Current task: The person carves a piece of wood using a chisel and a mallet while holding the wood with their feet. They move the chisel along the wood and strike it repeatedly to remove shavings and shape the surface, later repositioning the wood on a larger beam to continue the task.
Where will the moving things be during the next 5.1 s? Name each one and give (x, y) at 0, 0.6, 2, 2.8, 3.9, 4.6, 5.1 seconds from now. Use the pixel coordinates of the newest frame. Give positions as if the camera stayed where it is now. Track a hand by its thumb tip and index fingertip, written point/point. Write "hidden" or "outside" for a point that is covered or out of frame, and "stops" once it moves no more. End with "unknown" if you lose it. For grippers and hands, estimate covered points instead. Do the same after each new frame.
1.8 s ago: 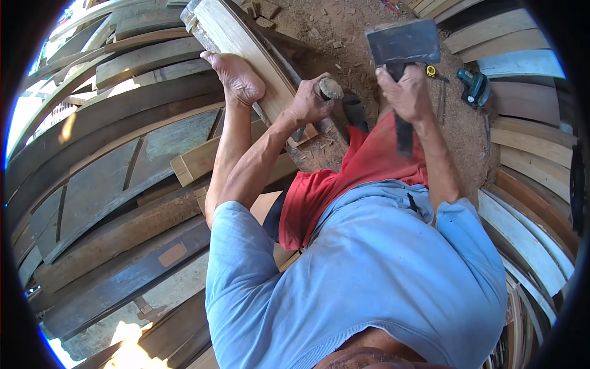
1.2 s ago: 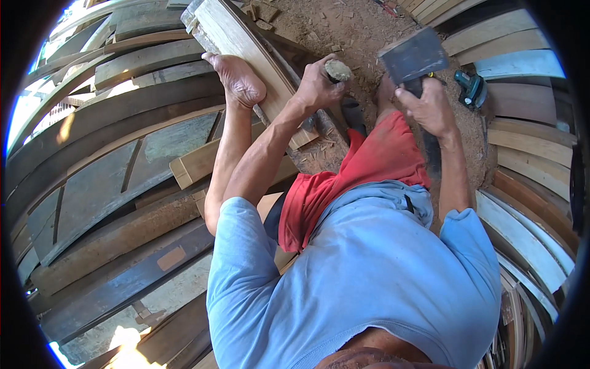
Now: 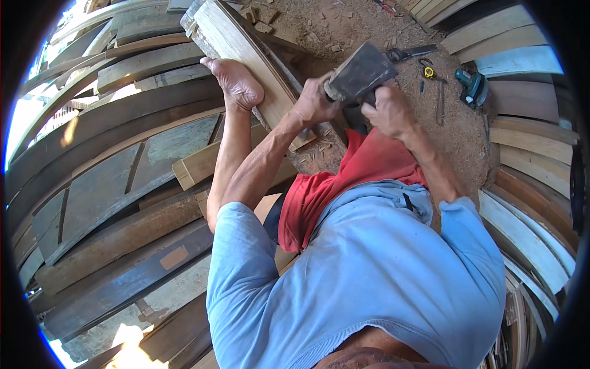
dark square-headed mallet: (365, 84) (364, 100) (378, 66) (420, 78) (379, 98) (383, 104) (391, 106)
chisel with a black handle: (327, 94) (300, 100) (326, 96) (333, 83) (315, 96) (392, 152) (397, 156)
left hand: (344, 95)/(343, 84) (320, 99)/(313, 96) (340, 101)/(338, 89) (355, 85)/(344, 82) (335, 101)/(329, 93) (338, 150)/(319, 125) (310, 155)/(305, 141)
right hand: (369, 92)/(372, 89) (362, 119)/(371, 111) (370, 89)/(373, 84) (406, 99)/(410, 95) (378, 120)/(381, 114) (380, 129)/(379, 119) (386, 134)/(383, 114)

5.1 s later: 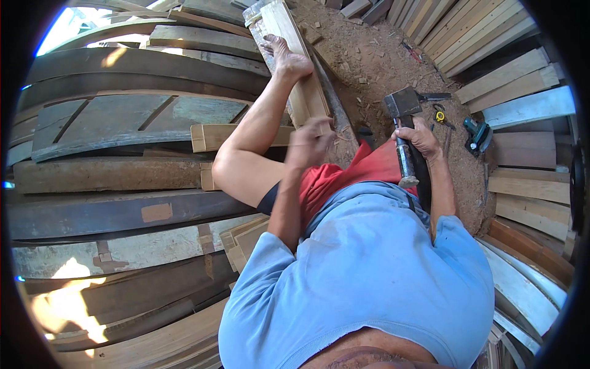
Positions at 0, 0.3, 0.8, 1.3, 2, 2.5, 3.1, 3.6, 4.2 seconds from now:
dark square-headed mallet: (405, 111) (419, 116) (419, 150) (424, 161) (426, 155) (424, 152) (423, 149) hidden hidden
chisel with a black handle: (404, 157) (415, 159) (422, 188) (426, 194) (435, 191) (436, 186) (438, 184) hidden hidden
pale wooden board with tenon ends: (299, 70) (299, 70) (299, 70) (280, 72) (287, 66) (286, 71) (291, 75) stops
left hand: (328, 135)/(326, 123) (199, 128)/(191, 117) (298, 87)/(263, 83) (297, 112)/(266, 110) (298, 111)/(282, 104) (301, 136)/(284, 117) (305, 148)/(299, 141) (304, 158)/(303, 150) (281, 119)/(272, 115)
right hand: (397, 133)/(396, 119) (411, 138)/(410, 135) (412, 170)/(413, 162) (417, 176)/(417, 170) (421, 170)/(419, 170) (420, 167)/(420, 164) (421, 165)/(421, 164) (425, 162)/(429, 165) (423, 165)/(424, 167)

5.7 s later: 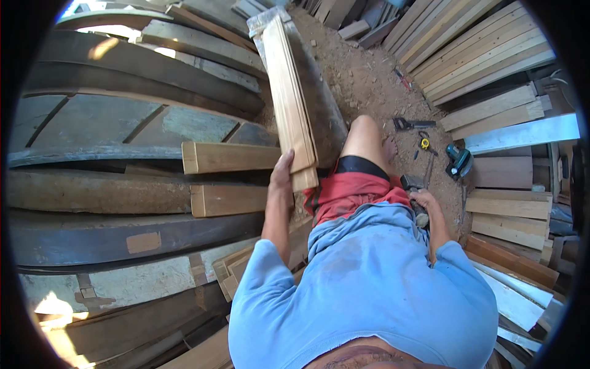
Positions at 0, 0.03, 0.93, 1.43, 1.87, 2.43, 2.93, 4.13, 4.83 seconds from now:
dark square-headed mallet: (412, 184) (410, 183) (413, 176) (432, 177) (439, 175) (440, 180) (441, 154) (428, 153) (453, 161)
chisel with a black handle: (419, 212) (417, 210) (412, 205) (420, 209) (425, 209) (425, 216) (421, 194) (411, 157) (431, 178)
pale wooden board with tenon ends: (289, 100) (287, 102) (291, 116) (323, 104) (331, 102) (320, 89) stops
left hand: (289, 148)/(299, 145) (288, 153)/(294, 149) (294, 136)/(279, 128) (287, 120)/(290, 106) (349, 108)/(356, 90) (332, 117)/(334, 90) (423, 185)/(421, 171) (414, 176)/(411, 144) (367, 116)/(374, 88)
right hand: (407, 197)/(407, 194) (407, 196)/(407, 195) (404, 191)/(405, 188) (420, 189)/(420, 185) (426, 190)/(426, 182) (427, 194)/(427, 189) (427, 171)/(425, 161) (421, 139)/(408, 126) (445, 162)/(436, 151)

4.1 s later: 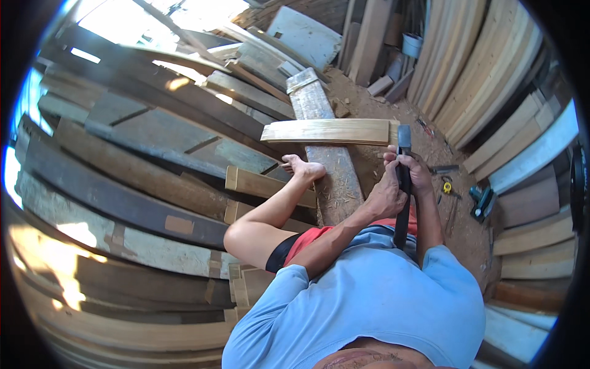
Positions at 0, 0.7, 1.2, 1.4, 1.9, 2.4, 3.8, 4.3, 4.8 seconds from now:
dark square-headed mallet: (404, 166) (439, 185) (423, 176) (415, 170) (388, 163) (371, 144) (332, 135) stops
chisel with a black handle: (395, 175) (422, 198) (408, 195) (400, 193) (381, 195) (332, 166) (383, 126) (383, 130) (353, 171)
pale wooden board with tenon ends: (330, 131) (335, 131) (319, 136) (316, 136) (311, 136) (305, 127) (316, 139) stops
left hand: (399, 192)/(393, 163) (375, 155)/(379, 129) (340, 173)/(351, 167) (331, 180)/(342, 174) (333, 171)/(334, 150) (343, 181)/(335, 166) (337, 156)/(324, 158) (334, 160)/(329, 161) (335, 158)/(329, 159)
right hand: (401, 158)/(391, 150) (434, 180)/(429, 173) (419, 175)/(413, 166) (410, 172)/(404, 160) (380, 171)/(378, 164) (361, 158)/(361, 154) (385, 101)/(375, 108) (381, 115)/(372, 125) (343, 182)/(354, 178)

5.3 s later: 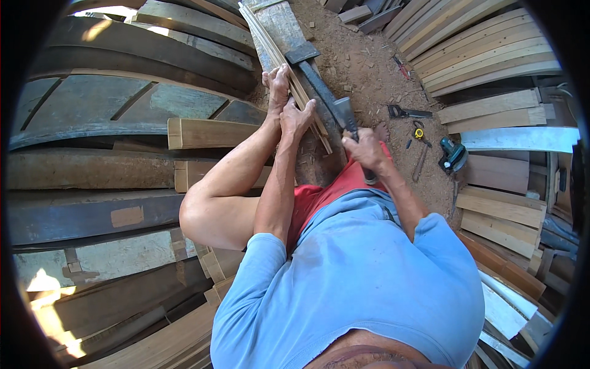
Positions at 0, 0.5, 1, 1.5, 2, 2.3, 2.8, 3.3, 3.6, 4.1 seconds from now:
chisel with a black handle: (355, 138) (362, 148) (380, 144) (375, 146) (359, 162) (349, 167) (347, 170) (344, 171) (341, 165) (369, 139)
pale wooden board with tenon ends: (289, 76) (289, 75) (289, 75) (284, 64) stops
left hand: (312, 102)/(302, 99) (324, 140)/(321, 150) (299, 125)/(294, 125) (313, 100)/(291, 95) (298, 124)/(309, 130) (334, 141)/(343, 145) (333, 138)/(342, 147) (328, 135)/(337, 147) (327, 138)/(339, 150) (318, 138)/(320, 146)
right hand: (345, 138)/(348, 142) (363, 161)/(363, 154) (380, 156)/(377, 135) (373, 163)/(367, 138) (364, 169)/(359, 147) (356, 169)/(347, 153) (350, 165)/(340, 151) (346, 165)/(335, 157) (343, 161)/(332, 153) (369, 150)/(358, 133)

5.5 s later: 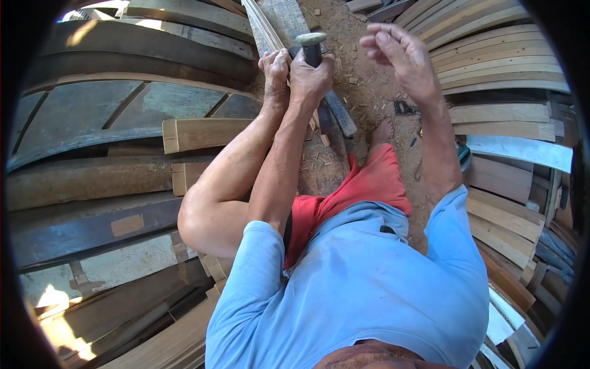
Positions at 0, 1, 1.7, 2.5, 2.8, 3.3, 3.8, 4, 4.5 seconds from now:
chisel with a black handle: (313, 57) (308, 75) (305, 60) (368, 86) (384, 94) (376, 104) (354, 114) (341, 113) (335, 108)
pale wooden board with tenon ends: (279, 48) (279, 48) (279, 48) (279, 48) (279, 48) (279, 48) (283, 83) (301, 103) (298, 113)
left hand: (332, 57)/(326, 56) (324, 68)/(317, 63) (323, 54)/(318, 64) (322, 127)/(313, 139) (294, 118)/(296, 119) (299, 120)/(298, 121) (305, 124)/(288, 109) (313, 140)/(304, 120) (319, 137)/(314, 119)
right hand: (379, 34)/(367, 28) (261, 45)/(259, 21) (323, 9)/outside (363, 106)/(359, 105) (380, 115)/(377, 112) (375, 124)/(371, 121) (353, 131)/(352, 132) (334, 131)/(332, 129) (335, 134)/(343, 119)

